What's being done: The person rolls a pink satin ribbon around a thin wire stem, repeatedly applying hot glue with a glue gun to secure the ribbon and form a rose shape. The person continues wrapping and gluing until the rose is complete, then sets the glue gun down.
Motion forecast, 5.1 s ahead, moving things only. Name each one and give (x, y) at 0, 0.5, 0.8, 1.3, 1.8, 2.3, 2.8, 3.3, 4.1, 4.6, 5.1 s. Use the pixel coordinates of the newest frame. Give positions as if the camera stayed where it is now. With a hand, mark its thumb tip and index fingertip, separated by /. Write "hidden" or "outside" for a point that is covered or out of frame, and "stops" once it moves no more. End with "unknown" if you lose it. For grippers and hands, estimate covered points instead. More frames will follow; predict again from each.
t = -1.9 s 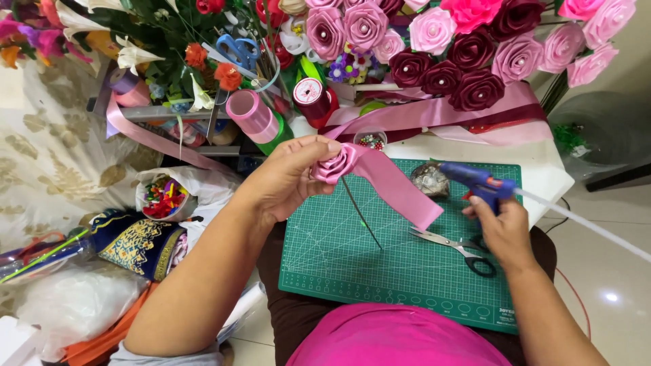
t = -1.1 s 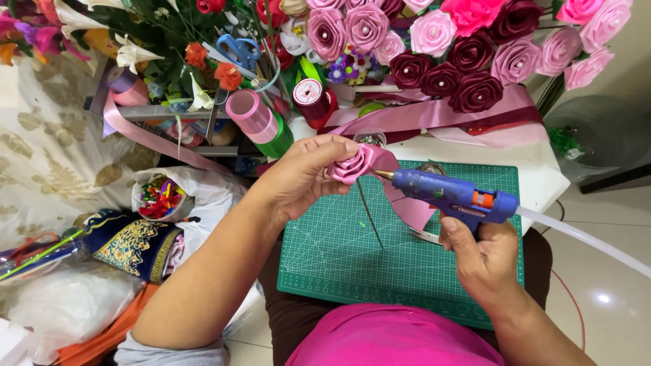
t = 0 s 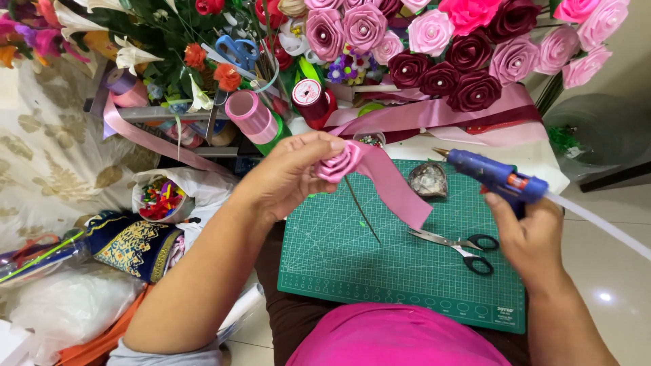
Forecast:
pink satin ribbon rose on wire stem: (339, 162) (331, 163) (338, 171) (389, 224) (398, 237) (397, 231) (395, 233) (378, 224) (386, 217) (391, 218) (391, 217)
blue hot glue gun: (497, 177) (466, 190) (461, 186) stops
left hand: (341, 147)/(346, 150) (334, 146)/(341, 148) (342, 155)/(342, 157) (401, 218)/(399, 207) (408, 233)/(403, 225) (408, 232)/(394, 188) (405, 232)/(400, 223) (384, 215)/(378, 216) (386, 218)/(374, 206) (398, 222)/(395, 195) (397, 221)/(389, 191)
right hand: (492, 195)/(488, 187) (462, 208)/(468, 195) (475, 239)/(501, 236) (421, 231)/(404, 185) (426, 234)/(410, 235) (407, 232)/(402, 234) (401, 232)/(403, 244) (405, 237)/(419, 190) (409, 221)/(391, 210) (400, 227)/(394, 212) (399, 224)/(396, 207)

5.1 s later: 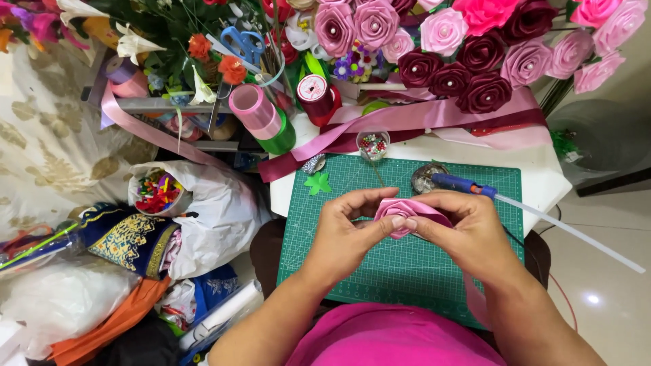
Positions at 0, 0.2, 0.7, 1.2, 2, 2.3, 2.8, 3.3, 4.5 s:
pink satin ribbon rose on wire stem: (397, 218) (396, 218) (392, 219) (347, 189) (342, 152) (341, 147) (358, 153) (360, 155) (333, 155)
blue hot glue gun: (466, 186) (466, 186) (466, 186) (466, 186) (470, 188) (523, 195) (471, 192) stops
left hand: (403, 222)/(395, 190) (401, 219)/(397, 197) (393, 215)/(392, 200) (350, 178)/(353, 171) (346, 136)/(342, 151) (346, 132)/(347, 143) (359, 138)/(360, 150) (363, 140)/(369, 151) (334, 135)/(338, 148)
right hand: (405, 225)/(401, 208) (405, 224)/(402, 207) (402, 223)/(401, 201) (447, 209)/(436, 198) (464, 201)/(468, 201) (496, 214)/(486, 207) (455, 215)/(454, 242) (455, 211)/(458, 244) (467, 215)/(472, 201)

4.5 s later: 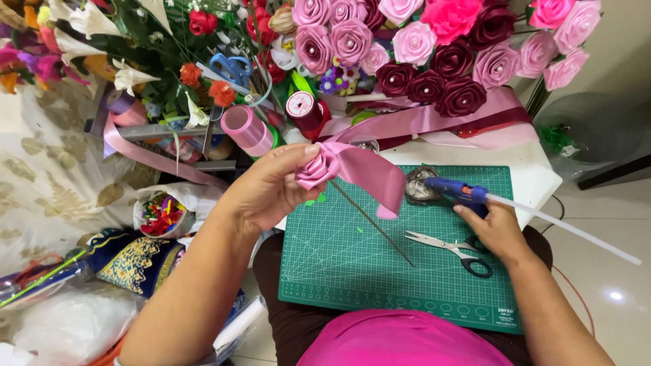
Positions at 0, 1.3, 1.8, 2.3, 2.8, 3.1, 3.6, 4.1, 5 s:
pink satin ribbon rose on wire stem: (318, 167) (396, 295) (406, 302) (408, 304) (400, 297) (387, 292) (383, 287) (384, 290) (389, 284)
left hand: (317, 148)/(323, 160) (405, 295)/(402, 284) (415, 305)/(411, 292) (416, 307)/(416, 295) (406, 296)/(407, 285) (389, 283)/(388, 284) (379, 282)/(378, 274) (376, 285)/(370, 277) (388, 290)/(373, 235)
right hand: (461, 216)/(465, 202) (428, 291)/(411, 290) (421, 308)/(414, 304) (422, 300)/(416, 300) (412, 293)/(417, 298) (406, 297)/(409, 257) (395, 278)/(387, 266) (401, 298)/(391, 277) (395, 293)/(386, 276)

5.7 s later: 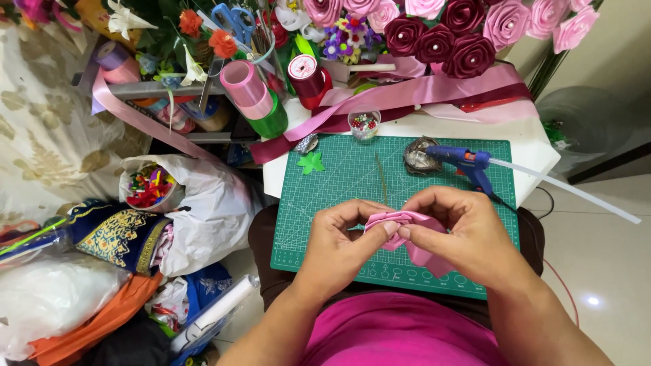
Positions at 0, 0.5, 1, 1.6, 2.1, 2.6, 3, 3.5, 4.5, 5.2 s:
pink satin ribbon rose on wire stem: (393, 228) (375, 198) (325, 147) (329, 152) (338, 157) (347, 162) (348, 163) (341, 159) (356, 165) (389, 211)
blue hot glue gun: (464, 160) (464, 160) (464, 160) (462, 159) (464, 202) (435, 194) (437, 192) (469, 171) (468, 159) (468, 159)
left hand: (397, 226)/(394, 220) (373, 190)/(371, 194) (326, 128)/(324, 141) (331, 139)/(338, 145) (338, 145)/(347, 148) (348, 148)/(346, 157) (350, 148)/(347, 157) (343, 144)/(342, 152) (357, 149)/(363, 156) (392, 202)/(382, 207)
right hand: (402, 235)/(396, 216) (402, 221)/(401, 182) (443, 211)/(447, 186) (455, 172)/(469, 186) (454, 224)/(446, 230) (426, 214)/(432, 246) (429, 212)/(437, 245) (461, 194)/(472, 188) (440, 211)/(456, 170) (413, 216)/(412, 218)

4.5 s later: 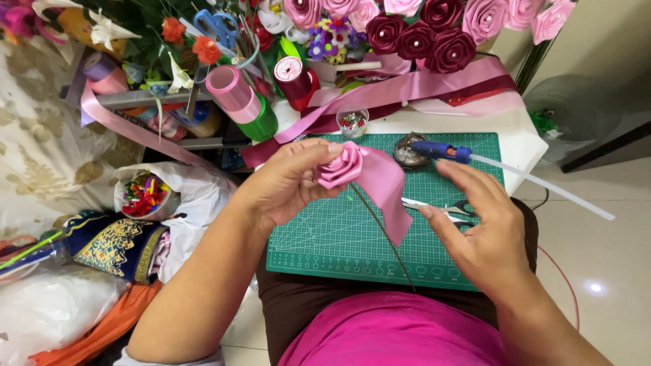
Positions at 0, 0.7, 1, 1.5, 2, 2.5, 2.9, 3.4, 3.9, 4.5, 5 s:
pink satin ribbon rose on wire stem: (340, 166) (371, 210) (378, 220) (382, 224) (387, 225) (383, 229) (351, 204) (354, 207) (367, 210) (380, 225) (372, 212)
left hand: (339, 150)/(347, 157) (373, 201)/(363, 207) (380, 219)/(375, 213) (389, 229)/(382, 199) (395, 225)/(392, 209) (386, 218)/(390, 212) (347, 187)/(349, 189) (345, 191)/(346, 189) (360, 199)/(360, 195) (376, 222)/(383, 210) (377, 209)/(374, 198)
right hand: (425, 207)/(438, 166) (395, 214)/(395, 216) (411, 231)/(384, 214) (388, 232)/(391, 229) (408, 226)/(398, 237) (389, 223)/(394, 239) (375, 209)/(379, 167) (374, 205)/(361, 198) (376, 223)/(376, 204) (392, 225)/(389, 212) (383, 213)/(382, 198)

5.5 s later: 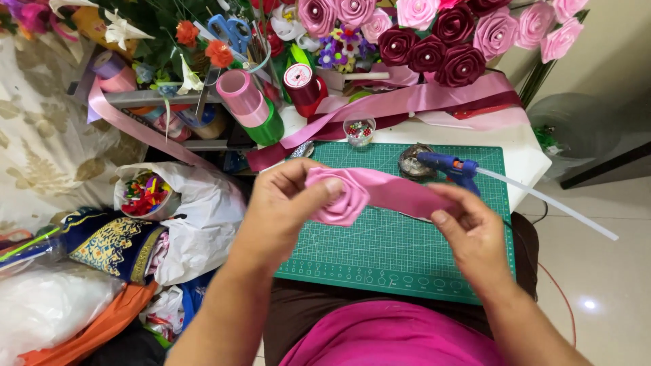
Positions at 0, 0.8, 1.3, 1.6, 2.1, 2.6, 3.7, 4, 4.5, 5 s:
pink satin ribbon rose on wire stem: (338, 196) (326, 176) (335, 178) (334, 178) (335, 177) (307, 169) (319, 176) (357, 223) (379, 240) (382, 242)
blue hot glue gun: (452, 167) (477, 169) (429, 210) (424, 209) (426, 206) (469, 164) (444, 168) stops
left hand: (338, 186)/(337, 183) (327, 161)/(337, 165) (335, 164)/(341, 169) (336, 163)/(344, 168) (336, 162)/(341, 170) (306, 155)/(312, 160) (319, 161)/(328, 167) (362, 215)/(354, 213) (386, 238)/(380, 225) (393, 244)/(377, 207)
right hand: (434, 213)/(432, 189) (476, 182)/(469, 183) (428, 234)/(431, 214) (424, 233)/(427, 215) (426, 230)/(427, 230) (466, 182)/(460, 175) (446, 222)/(459, 196) (413, 231)/(404, 166) (418, 229)/(389, 195) (399, 235)/(390, 205)

